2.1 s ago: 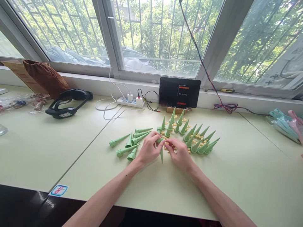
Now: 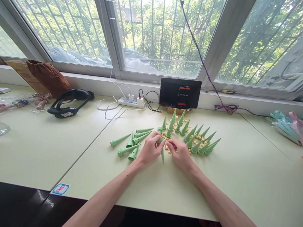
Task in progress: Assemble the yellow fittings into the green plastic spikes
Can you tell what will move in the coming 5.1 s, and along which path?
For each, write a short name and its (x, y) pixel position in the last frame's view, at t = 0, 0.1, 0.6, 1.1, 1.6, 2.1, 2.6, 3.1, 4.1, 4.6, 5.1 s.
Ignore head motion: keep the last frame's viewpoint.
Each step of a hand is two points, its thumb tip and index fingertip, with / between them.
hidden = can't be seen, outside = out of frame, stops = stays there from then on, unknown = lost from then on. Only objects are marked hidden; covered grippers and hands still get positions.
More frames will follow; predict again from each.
left hand: (165, 140)/(163, 144) (165, 140)/(163, 144) (166, 141)/(164, 143) (167, 147)/(166, 143) (167, 145)/(166, 142) (168, 147)/(167, 143) (167, 145)/(166, 142) (167, 147)/(167, 143) stops
right hand: (168, 143)/(165, 145) (168, 144)/(165, 142) (169, 142)/(167, 147) (169, 141)/(172, 151) (169, 142)/(168, 143) (170, 141)/(175, 151) (168, 143)/(167, 143) (170, 142)/(172, 150) (168, 143)/(167, 145) (169, 143)/(169, 149) (169, 142)/(172, 151)

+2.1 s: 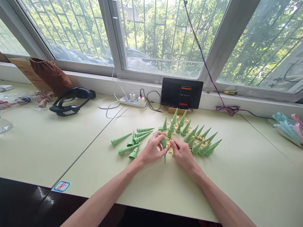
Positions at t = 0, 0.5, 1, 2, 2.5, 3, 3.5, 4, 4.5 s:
right hand: (171, 141)/(175, 151) (169, 143)/(168, 143) (171, 142)/(173, 150) (169, 143)/(168, 144) (170, 143)/(170, 148) (170, 142)/(173, 151) (169, 143)/(167, 144) (169, 143)/(169, 147) (171, 143)/(172, 150)

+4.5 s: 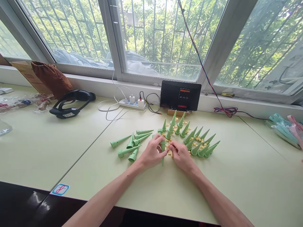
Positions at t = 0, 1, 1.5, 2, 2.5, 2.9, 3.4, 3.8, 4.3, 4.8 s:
green plastic spike: (163, 149) (163, 150) (163, 150) (163, 150) (162, 148) (161, 148) (162, 157) stops
green plastic spike: (143, 131) (143, 131) (143, 131) (143, 131) (143, 131) (143, 131) (143, 131) (147, 130) (152, 129) (156, 128)
left hand: (168, 149)/(167, 146) (168, 148)/(166, 144) (169, 149)/(168, 146) (169, 150)/(169, 146) (165, 146)/(163, 141) (164, 147)/(164, 140) (159, 137)/(158, 137) (144, 129)/(145, 130) (144, 131)/(143, 135) (158, 128)/(157, 129)
right hand: (170, 144)/(172, 152) (170, 145)/(170, 151) (170, 145)/(175, 153) (170, 145)/(176, 153) (174, 140)/(178, 150) (174, 140)/(175, 150) (172, 141)/(174, 150) (169, 143)/(172, 150) (167, 144)/(171, 153) (169, 142)/(170, 150)

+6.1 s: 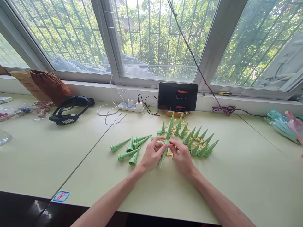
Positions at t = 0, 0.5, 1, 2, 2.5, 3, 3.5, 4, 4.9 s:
green plastic spike: (164, 153) (159, 146) (159, 146) (159, 149) (159, 149) (160, 149) (161, 151) (162, 151) (163, 152)
left hand: (168, 144)/(167, 140) (161, 138)/(159, 135) (160, 137)/(158, 136) (161, 137)/(160, 139) (161, 136)/(160, 139) (162, 138)/(161, 139) (164, 140)/(163, 141) (164, 140)/(162, 141) (166, 143)/(163, 143)

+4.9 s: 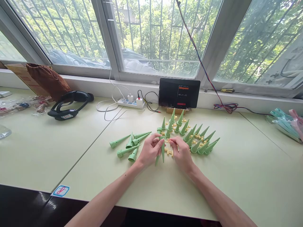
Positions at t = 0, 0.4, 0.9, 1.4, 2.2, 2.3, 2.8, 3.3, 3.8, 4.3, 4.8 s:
right hand: (171, 141)/(168, 144) (171, 141)/(171, 147) (169, 143)/(166, 139) (169, 143)/(165, 139) (170, 143)/(170, 151) (170, 143)/(171, 152) (170, 143)/(166, 142) (167, 144)/(165, 146) (168, 144)/(168, 149) (170, 143)/(170, 150) (169, 143)/(168, 138)

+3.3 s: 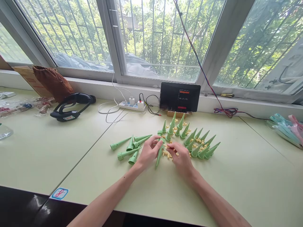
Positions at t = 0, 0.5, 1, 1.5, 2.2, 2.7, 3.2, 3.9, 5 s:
right hand: (168, 148)/(166, 149) (169, 147)/(168, 153) (170, 146)/(170, 153) (169, 146)/(168, 141) (170, 147)/(165, 144) (169, 147)/(169, 153) (170, 146)/(170, 153) (169, 146)/(171, 153) (169, 147)/(165, 146)

